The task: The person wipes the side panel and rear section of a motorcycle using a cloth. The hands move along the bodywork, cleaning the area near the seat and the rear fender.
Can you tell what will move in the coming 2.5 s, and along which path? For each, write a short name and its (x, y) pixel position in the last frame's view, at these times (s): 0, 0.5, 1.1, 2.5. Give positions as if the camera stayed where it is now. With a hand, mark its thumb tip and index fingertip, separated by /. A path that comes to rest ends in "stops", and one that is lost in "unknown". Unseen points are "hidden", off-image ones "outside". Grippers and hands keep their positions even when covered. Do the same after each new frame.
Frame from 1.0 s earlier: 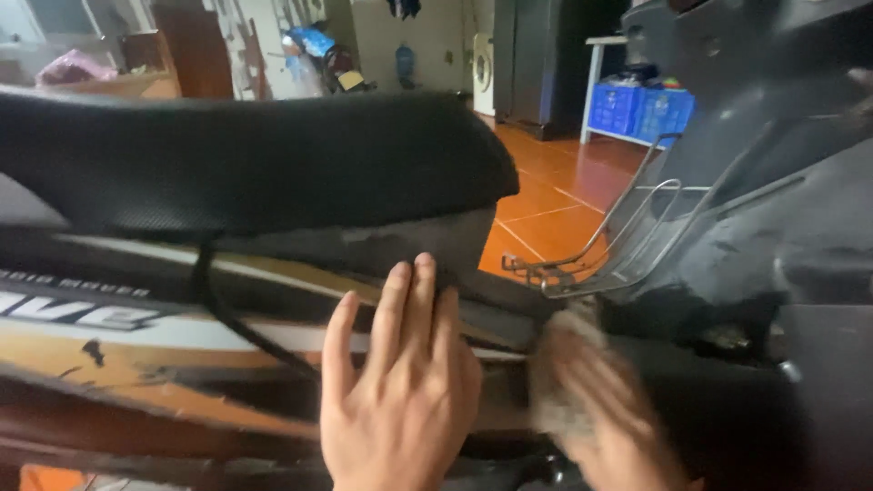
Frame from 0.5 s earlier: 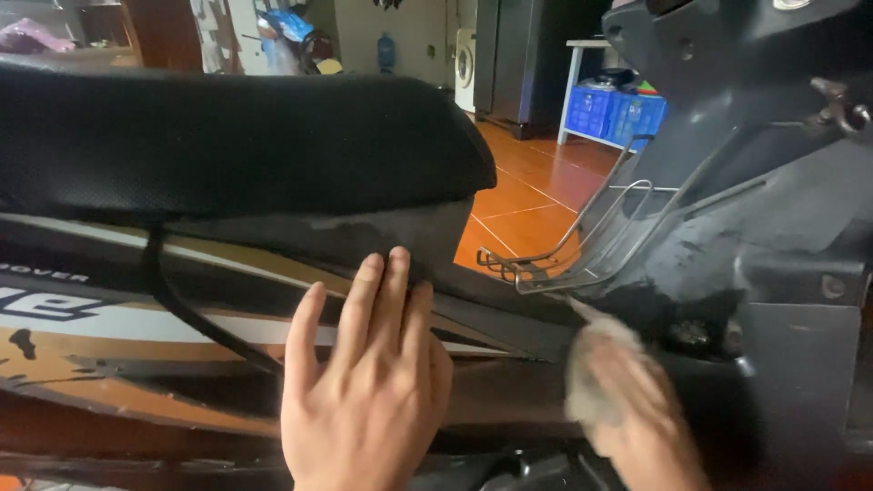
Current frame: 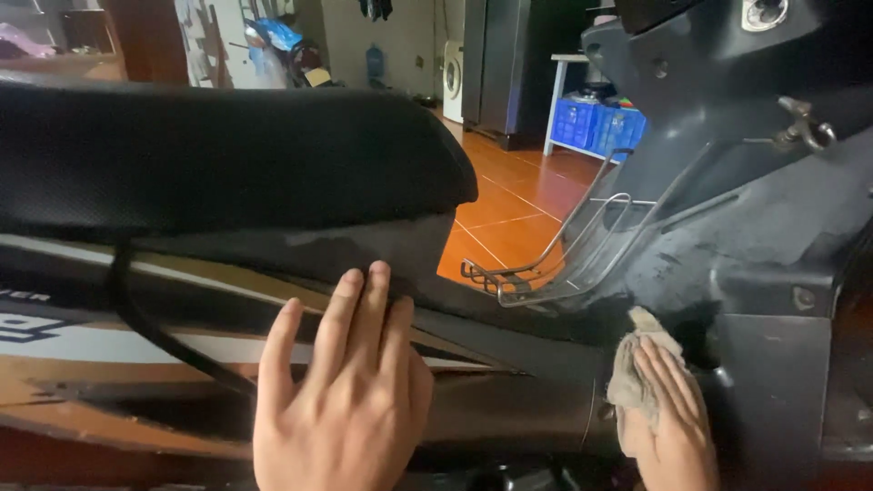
grey-beige cleaning cloth: (641, 366) (604, 345) (523, 371) (520, 379)
right hand: (634, 368)/(622, 329) (587, 389)/(587, 335) (515, 418)/(523, 350) (521, 440)/(511, 363)

